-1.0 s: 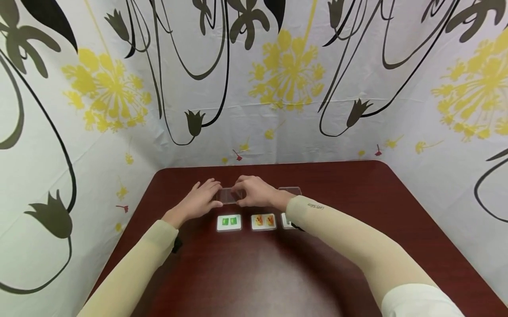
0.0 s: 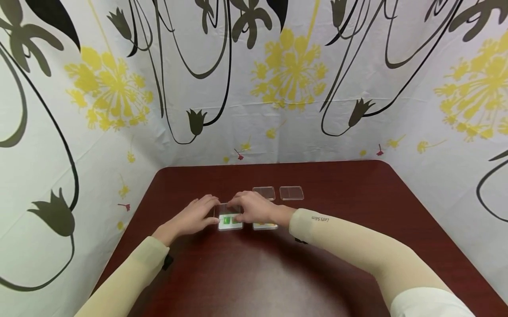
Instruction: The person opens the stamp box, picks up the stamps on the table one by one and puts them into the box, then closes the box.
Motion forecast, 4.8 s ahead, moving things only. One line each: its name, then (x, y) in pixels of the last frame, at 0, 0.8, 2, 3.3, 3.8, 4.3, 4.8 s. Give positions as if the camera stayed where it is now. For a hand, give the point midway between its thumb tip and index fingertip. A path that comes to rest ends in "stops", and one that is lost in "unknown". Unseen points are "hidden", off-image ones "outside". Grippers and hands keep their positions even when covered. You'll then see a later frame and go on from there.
clear plastic lid: (227, 211) (230, 220) stops
left hand: (224, 212) (229, 221) stops
right hand: (234, 213) (238, 223) stops

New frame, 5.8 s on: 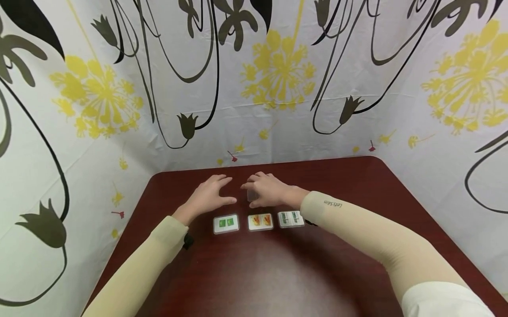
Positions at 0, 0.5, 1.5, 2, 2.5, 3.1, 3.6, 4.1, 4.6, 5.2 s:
clear plastic lid: (256, 195) (256, 195) (258, 195) (258, 195) (258, 195) (256, 193) (255, 193) (256, 201) (258, 212) (259, 222)
left hand: (238, 189) (249, 185) (255, 195) (257, 196) (257, 197) (255, 197) (252, 197) (253, 205) (253, 216) (257, 225)
right hand: (250, 197) (263, 189) (267, 194) (267, 194) (267, 196) (265, 192) (265, 194) (266, 202) (269, 212) (271, 223)

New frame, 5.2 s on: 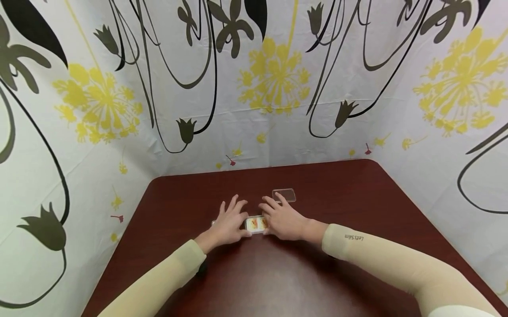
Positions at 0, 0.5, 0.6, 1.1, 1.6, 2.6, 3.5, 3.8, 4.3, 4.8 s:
left hand: (255, 227) (255, 226) (255, 226) (255, 227) (255, 227) (254, 227) (254, 226) (254, 225) (255, 214) (264, 205)
right hand: (268, 225) (268, 225) (268, 225) (267, 226) (268, 229) (269, 231) (268, 230) (268, 229) (267, 222) (275, 212)

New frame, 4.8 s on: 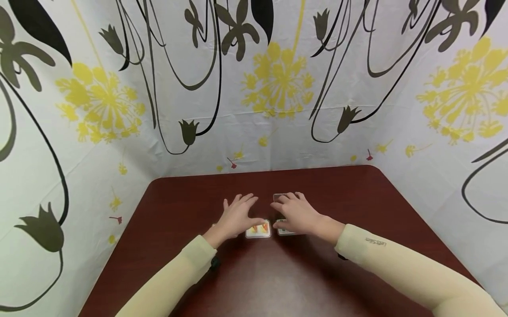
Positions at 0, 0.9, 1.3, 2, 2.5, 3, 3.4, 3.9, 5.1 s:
clear plastic lid: hidden (285, 200) (285, 200) (285, 200) (285, 201) (285, 200) (285, 200) (285, 201) (287, 211)
left hand: (265, 209) (280, 194) (280, 196) (283, 198) (284, 201) (284, 202) (284, 201) (284, 203) (285, 212)
right hand: (277, 216) (296, 202) (301, 202) (295, 201) (295, 202) (294, 201) (294, 201) (294, 202) (298, 213)

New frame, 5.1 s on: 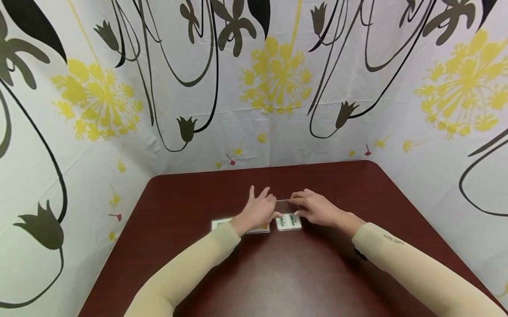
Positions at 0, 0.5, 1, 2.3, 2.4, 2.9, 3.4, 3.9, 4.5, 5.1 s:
clear plastic lid: (286, 207) (287, 216) (289, 220) (289, 222) (290, 223) (289, 222) stops
left hand: (283, 208) (284, 215) (286, 220) (287, 223) stops
right hand: (296, 209) (297, 216) (297, 220) (298, 224) stops

